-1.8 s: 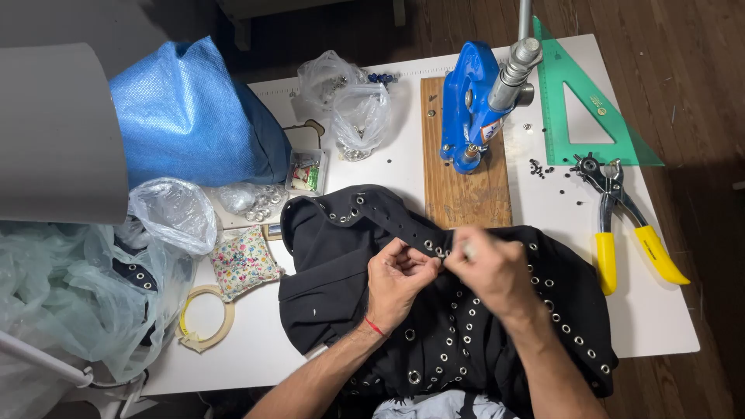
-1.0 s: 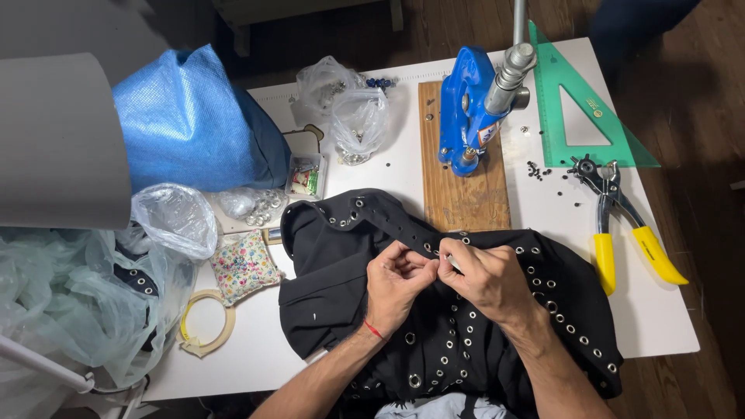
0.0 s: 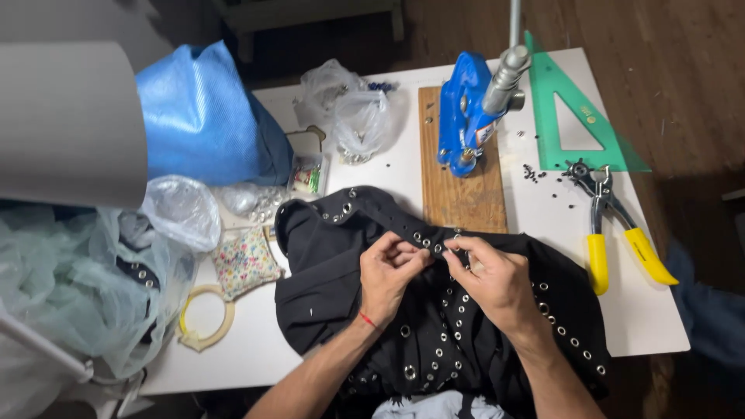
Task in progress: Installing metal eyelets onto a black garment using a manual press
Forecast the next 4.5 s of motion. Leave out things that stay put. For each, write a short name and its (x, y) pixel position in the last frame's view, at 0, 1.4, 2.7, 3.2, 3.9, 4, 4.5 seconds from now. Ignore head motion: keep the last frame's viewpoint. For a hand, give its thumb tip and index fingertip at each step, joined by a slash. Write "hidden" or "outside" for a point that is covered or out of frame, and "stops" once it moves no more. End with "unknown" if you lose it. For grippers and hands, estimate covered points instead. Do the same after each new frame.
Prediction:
black garment with eyelets: (436, 308) (438, 291) stops
left hand: (424, 255)/(418, 242) (496, 318)/(541, 308) (406, 316)/(423, 302) (199, 344)/(201, 333) (199, 315)/(203, 308) (198, 314)/(205, 305) (341, 194)/(350, 177)
right hand: (449, 255)/(448, 249) (513, 242)/(521, 231) (428, 296)/(402, 270) (464, 282)/(467, 282) (630, 198)/(618, 175) (579, 210)/(561, 188) (363, 167)/(355, 155)

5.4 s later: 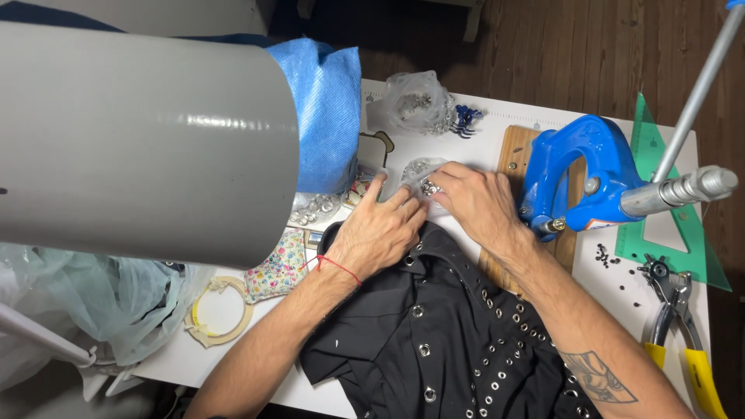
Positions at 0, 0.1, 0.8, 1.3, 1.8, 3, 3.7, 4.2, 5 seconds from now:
left hand: (420, 230)/(419, 213) (419, 230)/(417, 212) (420, 226)/(420, 199) (418, 228)/(417, 206) (419, 231)/(412, 208) (419, 227)/(410, 210) (422, 223)/(415, 214) (420, 220)/(413, 215) (416, 206)/(418, 205)

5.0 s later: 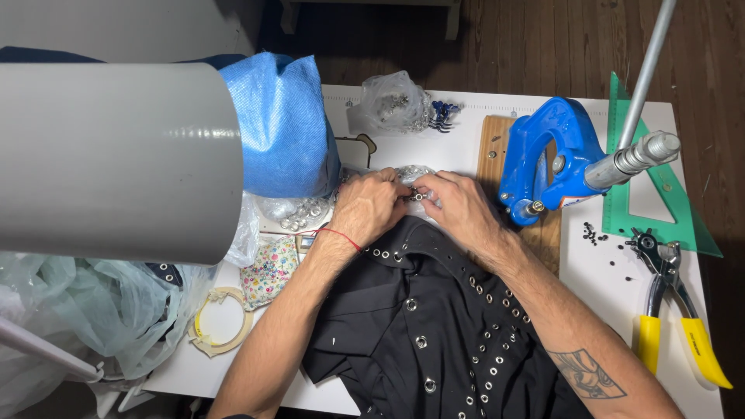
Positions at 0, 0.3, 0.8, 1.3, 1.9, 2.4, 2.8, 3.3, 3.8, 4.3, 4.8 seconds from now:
black garment with eyelets: (452, 328) (452, 328) (452, 328) (452, 328) (452, 328) (452, 328) (452, 328) (452, 328) (452, 328) (460, 343) (461, 343)
pinch of small metal eyelets: hidden hidden (423, 195) (439, 198) (610, 211) (602, 203) (600, 207) (586, 203) stops
left hand: (401, 203)/(403, 202) (402, 198)/(403, 199) (401, 195)/(399, 192) (426, 199)/(422, 195) (600, 242)/(602, 245) (566, 195)/(569, 200) (567, 198)/(568, 202) (569, 280)/(584, 283) (443, 282)/(452, 262) (448, 299)/(445, 290) (453, 295)/(445, 285)
right hand: (426, 202)/(417, 191) (426, 203)/(417, 193) (425, 202)/(418, 191) (441, 204)/(439, 183) (603, 223)/(604, 203) (600, 211)/(601, 203) (608, 206)/(606, 200) (601, 209)/(605, 202) (611, 216)/(611, 209) (515, 310)/(510, 300) (464, 279)/(468, 282)

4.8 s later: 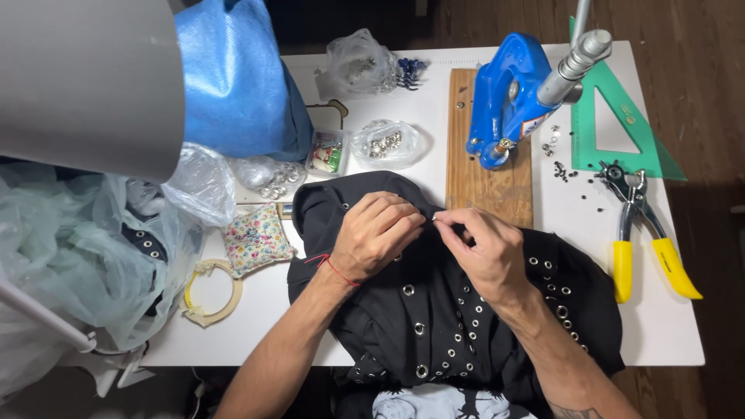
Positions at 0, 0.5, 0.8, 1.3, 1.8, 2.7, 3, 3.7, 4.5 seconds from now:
black garment with eyelets: (448, 293) (447, 290) (447, 292) (441, 292) (445, 279) (454, 284) (459, 282) stops
left hand: (425, 226)/(419, 222) (447, 218)/(441, 206) (485, 204)/(480, 196) (499, 181)/(494, 184) (500, 144)/(495, 142) (516, 140)/(506, 135) (514, 139)/(506, 136) (509, 154)/(507, 134) (500, 153)/(505, 133)
right hand: (438, 217)/(442, 218) (454, 222)/(471, 207) (495, 203)/(525, 169) (499, 184)/(530, 157) (520, 138)/(554, 121) (572, 158)/(569, 149) (565, 149)/(557, 145) (563, 152)/(560, 146) (512, 146)/(526, 149)

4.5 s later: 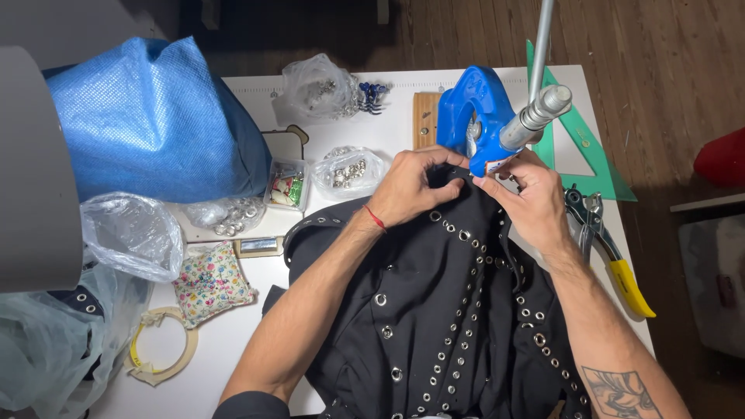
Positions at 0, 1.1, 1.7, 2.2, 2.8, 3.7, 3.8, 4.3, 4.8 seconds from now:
left hand: (464, 189)/(468, 168) (466, 182)/(463, 182) (465, 190)/(462, 188) (462, 193)/(468, 185) (461, 197)/(470, 187) (462, 193)/(465, 183) (462, 192)/(465, 185) (464, 177)/(466, 172) (472, 178)/(471, 174)
right hand: (475, 178)/(489, 180) (475, 178)/(490, 171) (485, 192)/(479, 178) (485, 197)/(473, 181) (490, 197)/(480, 176) (487, 197)/(476, 177) (487, 198)/(473, 178) (484, 174)/(487, 172) (482, 171)/(483, 175)

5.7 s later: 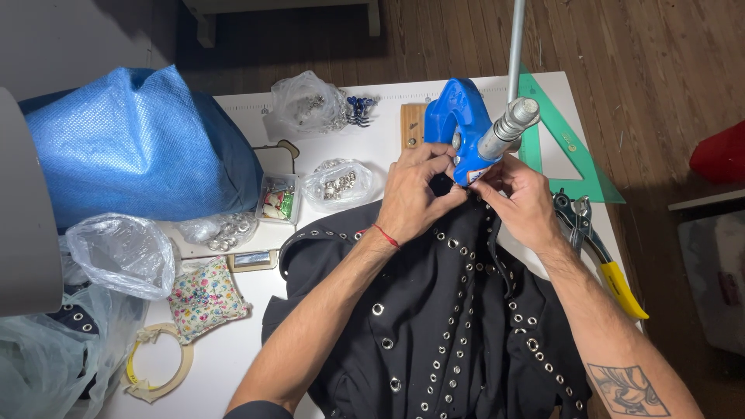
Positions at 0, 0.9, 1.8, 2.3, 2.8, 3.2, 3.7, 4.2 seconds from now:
metal lever of blue eyelet press: (516, 48) (516, 48) (516, 48) (516, 48) (607, 71) (610, 176) (583, 114) (520, 27)
left hand: (462, 188)/(454, 182) (454, 190)/(452, 179) (462, 188)/(450, 181) (459, 191)/(449, 180) (461, 190)/(450, 180) (461, 192)/(450, 179) (460, 192)/(447, 180) (437, 183)/(436, 168)
right hand: (471, 180)/(478, 176) (476, 184)/(472, 186) (480, 189)/(471, 180) outside outside/(720, 21) outside/(700, 246) (708, 107)/(672, 82) (542, 90)/(533, 68)

